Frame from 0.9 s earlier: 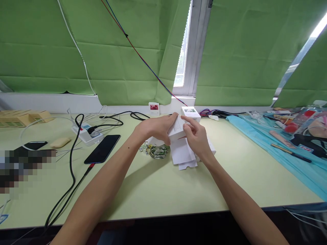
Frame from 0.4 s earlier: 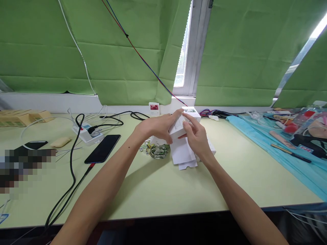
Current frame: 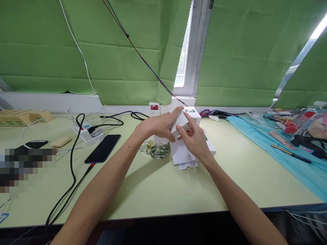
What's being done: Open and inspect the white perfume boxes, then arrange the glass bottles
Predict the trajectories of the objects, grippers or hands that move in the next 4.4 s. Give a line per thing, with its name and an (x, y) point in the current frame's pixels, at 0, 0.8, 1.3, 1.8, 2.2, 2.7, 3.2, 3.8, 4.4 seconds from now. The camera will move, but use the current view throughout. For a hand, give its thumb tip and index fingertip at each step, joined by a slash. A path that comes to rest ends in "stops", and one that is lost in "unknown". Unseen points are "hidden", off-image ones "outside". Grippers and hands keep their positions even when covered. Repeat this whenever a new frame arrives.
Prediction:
white perfume box with printed picture: (174, 131) (173, 132) (176, 136) (176, 136) stops
left hand: (175, 141)/(182, 109) (181, 140)/(179, 112) (180, 137)/(178, 116) (179, 137)/(180, 119) (179, 138)/(180, 120) stops
right hand: (177, 126)/(182, 112) (186, 121)/(187, 115) (186, 120)/(189, 116) (187, 120)/(188, 116) (186, 120)/(186, 118) (186, 120)/(186, 119) stops

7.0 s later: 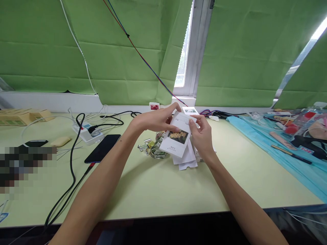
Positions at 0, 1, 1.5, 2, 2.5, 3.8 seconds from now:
white perfume box with printed picture: (178, 135) (186, 132) (183, 127) (186, 119) (188, 118) (184, 125)
left hand: (180, 131)/(180, 117) (172, 135)/(186, 115) (175, 125)/(184, 118) (178, 111)/(180, 107) (185, 105)/(178, 104) (188, 121)/(190, 107)
right hand: (190, 119)/(190, 119) (194, 125)/(194, 123) (194, 128)/(192, 123) (191, 123)/(193, 128) (189, 126)/(187, 130) (186, 130)/(189, 138)

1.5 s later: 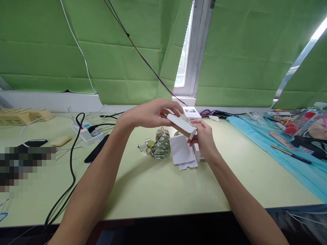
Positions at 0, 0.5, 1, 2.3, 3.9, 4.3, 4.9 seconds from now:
white perfume box with printed picture: (182, 127) (186, 118) (188, 118) (183, 124) (200, 122) (198, 130) (175, 144)
left hand: (175, 125)/(183, 118) (178, 111)/(179, 107) (185, 104)/(178, 104) (188, 121)/(190, 106) (214, 110)/(202, 105) (208, 118)/(197, 115) (170, 137)/(167, 135)
right hand: (194, 128)/(191, 123) (191, 123)/(193, 128) (189, 126)/(187, 130) (186, 129)/(189, 138) (186, 137)/(185, 138) (184, 138)/(187, 139) (184, 129)/(186, 132)

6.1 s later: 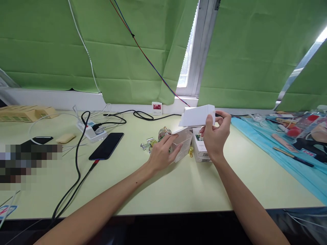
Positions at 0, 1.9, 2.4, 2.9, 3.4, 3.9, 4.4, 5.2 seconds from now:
plain white cardboard box insert: (197, 116) (173, 127) (174, 127) (175, 125) (176, 124) (178, 125) (178, 126) (177, 128)
left hand: (181, 145)/(180, 138) (170, 144)/(166, 139) (162, 139)/(165, 131) (164, 140)/(167, 139) (166, 140)/(169, 146) (168, 141)/(168, 150) (169, 142)/(169, 151) (178, 144)/(162, 125)
right hand: (210, 115)/(214, 113) (191, 120)/(193, 120) (191, 119)/(194, 120) (193, 117)/(195, 120) (194, 117)/(195, 121) (195, 118)/(192, 119) stops

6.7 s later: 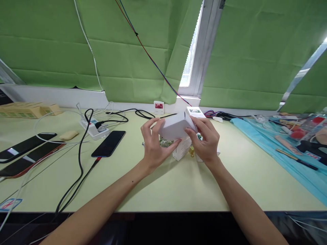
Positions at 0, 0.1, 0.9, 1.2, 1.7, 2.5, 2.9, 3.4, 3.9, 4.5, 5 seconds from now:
plain white cardboard box insert: (176, 127) (175, 128) (170, 135) (169, 136) (167, 137) (168, 136) (167, 136) (167, 136) (160, 136) (145, 126) (157, 122)
left hand: (179, 138)/(166, 119) (179, 138)/(167, 120) (175, 136)/(163, 125) (174, 136)/(161, 126) (177, 138)/(159, 125) (177, 138)/(161, 124) (173, 137)/(161, 124) (174, 137)/(161, 126) (174, 136)/(152, 124) (156, 122)/(144, 117) (162, 118)/(165, 114)
right hand: (188, 128)/(188, 118) (186, 130)/(186, 119) (175, 143)/(176, 127) (174, 144)/(176, 128) (172, 146)/(173, 131) (172, 144)/(172, 127) (174, 144)/(171, 128) (173, 144)/(170, 129) (175, 148)/(173, 124) (171, 145)/(173, 124) (172, 142)/(178, 119)

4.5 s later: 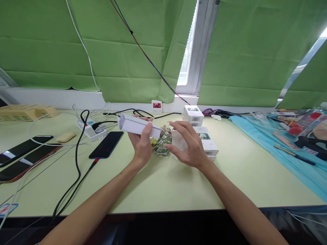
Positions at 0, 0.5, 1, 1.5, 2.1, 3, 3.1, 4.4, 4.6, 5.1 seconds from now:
plain white cardboard box insert: (140, 127) (152, 122) (165, 127) (169, 133) (172, 131) (180, 138) (181, 139) (197, 133) (201, 122) (196, 120)
left hand: (151, 122)/(139, 117) (156, 118)/(161, 113) (170, 119)/(174, 125) (180, 120)/(184, 128) (173, 112)/(186, 125) (182, 122)/(181, 133) (183, 124)/(179, 137) (183, 129)/(178, 137) (179, 130)/(178, 131) (180, 133)/(180, 140)
right hand: (167, 145)/(168, 124) (168, 142)/(173, 118) (165, 149)/(165, 123) (169, 147)/(160, 129) (169, 141)/(169, 127) (169, 145)/(178, 128) (169, 145)/(179, 129) (169, 148)/(196, 116) (178, 136)/(201, 110) (182, 126)/(194, 112)

